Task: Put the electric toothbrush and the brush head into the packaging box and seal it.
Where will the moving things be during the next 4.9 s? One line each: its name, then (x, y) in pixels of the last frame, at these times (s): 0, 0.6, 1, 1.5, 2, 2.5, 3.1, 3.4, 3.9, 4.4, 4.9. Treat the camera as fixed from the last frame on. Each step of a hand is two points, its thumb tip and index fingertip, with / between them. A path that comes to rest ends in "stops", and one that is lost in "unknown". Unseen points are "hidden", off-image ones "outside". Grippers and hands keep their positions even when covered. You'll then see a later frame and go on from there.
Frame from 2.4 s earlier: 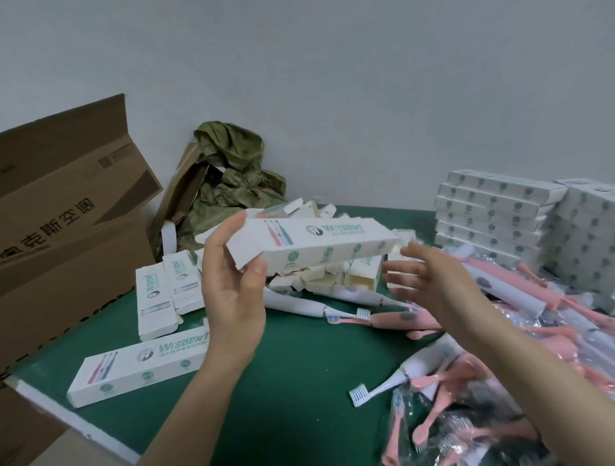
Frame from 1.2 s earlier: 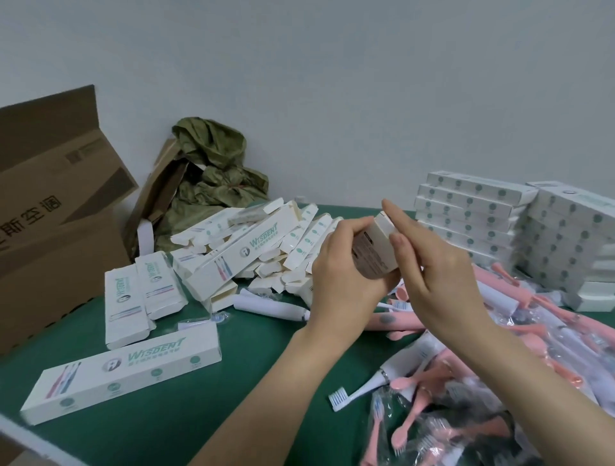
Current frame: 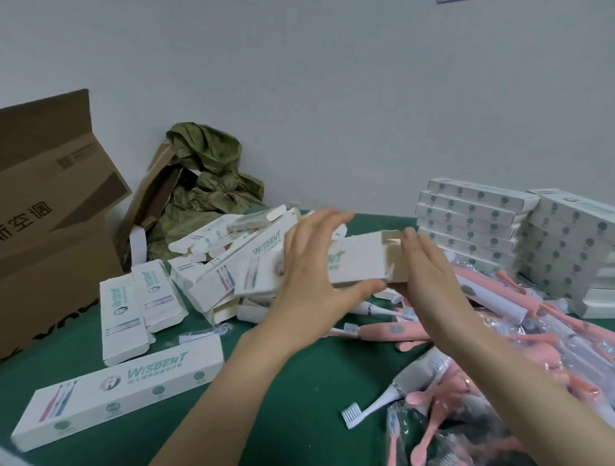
white Wisdent toothbrush box: (317, 263) (312, 252) (315, 253) (251, 231) (271, 246) (301, 263) (259, 271) (229, 265) (178, 289) (193, 288) (200, 299)
white electric toothbrush: (258, 314) (258, 314) (258, 314) (265, 319) (405, 177) (434, 180) (345, 234) hidden hidden hidden hidden
wrapped white brush head: hidden hidden hidden hidden (277, 308) (277, 308) (277, 308) (270, 308) (261, 309) (259, 243) (258, 259)
left hand: (383, 281)/(361, 216) (318, 224)/(326, 237) (344, 261)/(330, 226) (269, 224)/(259, 202) (300, 233)/(294, 213) (349, 247)/(330, 215) (329, 262)/(322, 220) (301, 244)/(292, 199) (245, 266)/(233, 225) (259, 277)/(245, 232) (272, 279)/(263, 237)
right hand: (397, 225)/(376, 241) (337, 227)/(325, 235) (344, 223)/(328, 234) (267, 325)/(279, 318) (409, 182)/(410, 169) (430, 181)/(435, 174) (362, 225)/(383, 195) (316, 251)/(298, 240) (274, 307)/(277, 298) (279, 246)/(271, 243) (261, 257)/(251, 240)

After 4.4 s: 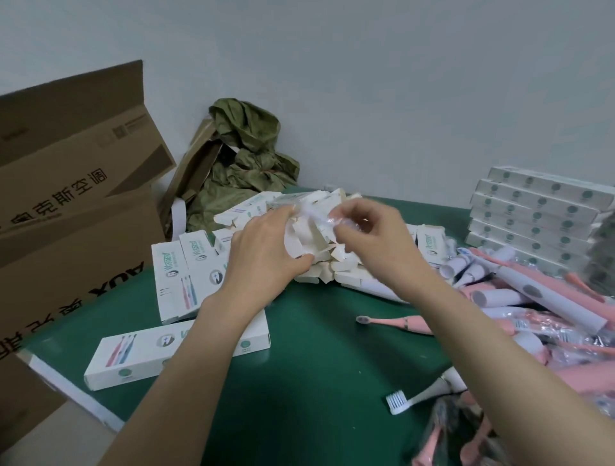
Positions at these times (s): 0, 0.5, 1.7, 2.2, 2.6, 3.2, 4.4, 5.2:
white Wisdent toothbrush box: (245, 259) (254, 272) (180, 256) (307, 234) (381, 238) (390, 258) (391, 257) (384, 242)
wrapped white brush head: (325, 218) (320, 235) hidden hidden hidden hidden hidden hidden
wrapped white brush head: hidden hidden (265, 301) (382, 180) (449, 196) (454, 223) hidden hidden
left hand: (311, 255)/(299, 209) (324, 259)/(317, 214) (273, 254)/(267, 209) (370, 225)/(363, 193) (409, 232)/(395, 187) (415, 258)/(404, 210) (429, 269)/(393, 188) (374, 258)/(352, 223)
right hand: (336, 225)/(329, 220) (316, 235)/(307, 216) (281, 300)/(277, 299) (394, 197)/(390, 193) (449, 200)/(432, 199) (466, 216)/(449, 220) (427, 207)/(423, 233) (396, 219)/(383, 196)

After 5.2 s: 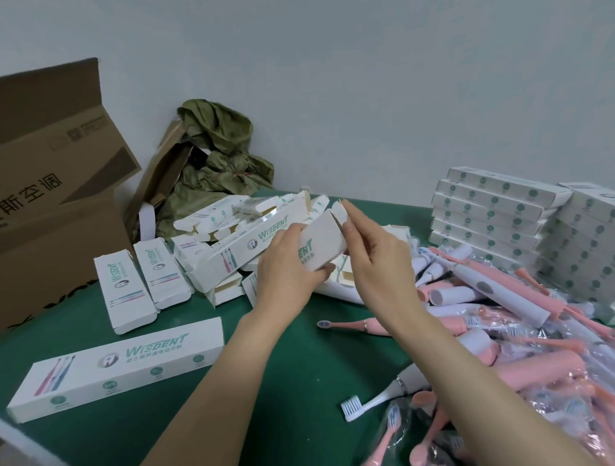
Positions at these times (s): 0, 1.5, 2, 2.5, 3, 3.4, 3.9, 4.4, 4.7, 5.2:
white Wisdent toothbrush box: (303, 252) (113, 340) (130, 323) (106, 329) stops
white Wisdent toothbrush box: (250, 243) (250, 243) (250, 243) (282, 216) (365, 217) (331, 131) (370, 200) (333, 223) (330, 228) (317, 206)
left hand: (332, 261)/(309, 227) (149, 369)/(155, 316) (189, 336)/(181, 278) (260, 239)/(248, 218) (315, 242)/(322, 198) (341, 155)/(284, 99) (376, 229)/(377, 170) (367, 239)/(338, 183) (361, 245)/(334, 185) (345, 220)/(311, 167)
right hand: (347, 222)/(336, 199) (314, 322)/(333, 321) (312, 322)/(329, 318) (335, 279)/(339, 284) (409, 198)/(402, 203) (399, 210)/(379, 242) (385, 176)/(386, 138) (346, 195)/(327, 165) (348, 201)/(328, 172) (349, 187)/(328, 153)

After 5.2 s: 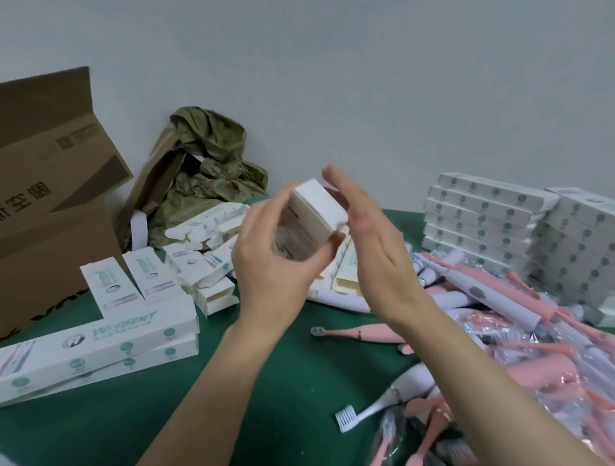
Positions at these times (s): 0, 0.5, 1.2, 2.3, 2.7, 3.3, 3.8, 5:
white Wisdent toothbrush box: (312, 219) (344, 229) (311, 267) (301, 256) (267, 234) (285, 283) (317, 286) (312, 291)
white electric toothbrush: (341, 301) (341, 301) (341, 301) (357, 271) (409, 290) (486, 172) (394, 215) hidden
left hand: (341, 232)/(306, 179) (286, 230)/(229, 215) (328, 237)/(340, 239) (323, 251)/(310, 219) (286, 228)/(265, 197) (354, 253)/(339, 217) (380, 263)/(364, 227) (367, 277)/(358, 249)
right hand: (344, 199)/(323, 165) (404, 221)/(402, 225) (344, 228)/(332, 252) (380, 268)/(369, 263) (422, 283)/(397, 271) (460, 183)/(452, 177) (383, 215)/(399, 199) (485, 342)/(471, 333)

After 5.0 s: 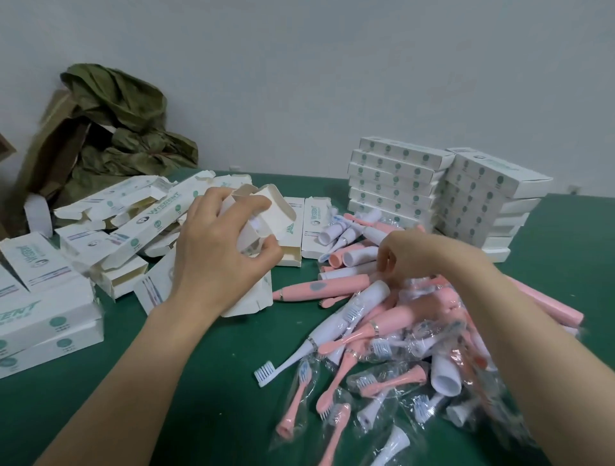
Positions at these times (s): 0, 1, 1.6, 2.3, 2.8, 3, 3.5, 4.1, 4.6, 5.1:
white Wisdent toothbrush box: (211, 252) (209, 258) (211, 258) (224, 262) (231, 263) (231, 263) (221, 254) (208, 255) (221, 240) (213, 247)
wrapped white brush head: hidden (276, 190) (270, 210) hidden hidden hidden hidden hidden hidden hidden
wrapped white brush head: hidden hidden hidden hidden hidden (368, 281) (303, 203) (273, 214) hidden hidden
left hand: (269, 232)/(264, 206) (274, 237)/(257, 196) (282, 245)/(261, 188) (288, 243)/(266, 183) (284, 248)/(267, 187) (285, 248)/(267, 188) (295, 247)/(267, 190) (288, 244)/(259, 189) (294, 239)/(258, 179) (288, 232)/(263, 196)
right hand: (389, 284)/(378, 277) (289, 192)/(283, 153) (264, 210)/(267, 202) (347, 288)/(346, 284) (371, 345)/(366, 343) (355, 257)/(361, 254) (329, 193)/(329, 193) (276, 217)/(271, 193) (295, 210)/(297, 186) (294, 213)/(270, 202)

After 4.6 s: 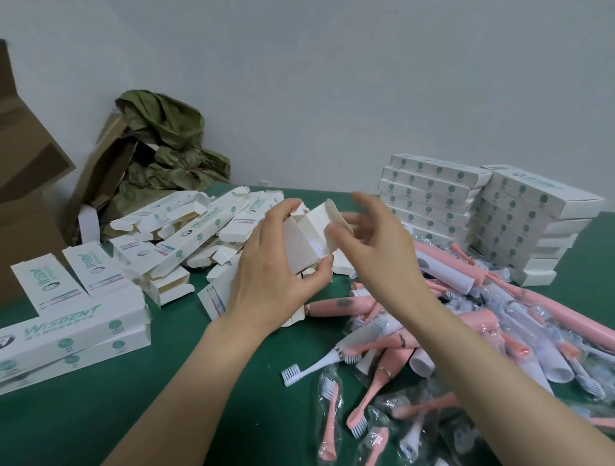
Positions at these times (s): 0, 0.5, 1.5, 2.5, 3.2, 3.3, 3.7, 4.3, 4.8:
white Wisdent toothbrush box: (269, 258) (261, 265) (270, 266) (262, 255) outside outside outside stops
white Wisdent toothbrush box: (294, 315) (294, 315) (294, 315) (294, 315) (294, 315) (294, 315) (279, 290) (292, 190) (281, 200)
left hand: (331, 256)/(298, 198) (326, 250)/(303, 215) (332, 260)/(304, 230) (334, 254)/(309, 216) (125, 313)/(105, 297) (124, 314)/(102, 297) (289, 318)/(299, 277) (231, 110)/(267, 123) (273, 151)/(240, 124)
right hand: (332, 228)/(334, 205) (331, 231)/(310, 222) (326, 236)/(323, 208) (347, 230)/(335, 199) (310, 299)/(310, 293) (308, 300)/(308, 297) (330, 276)/(321, 275) (286, 264)/(288, 232) (266, 286)/(283, 209)

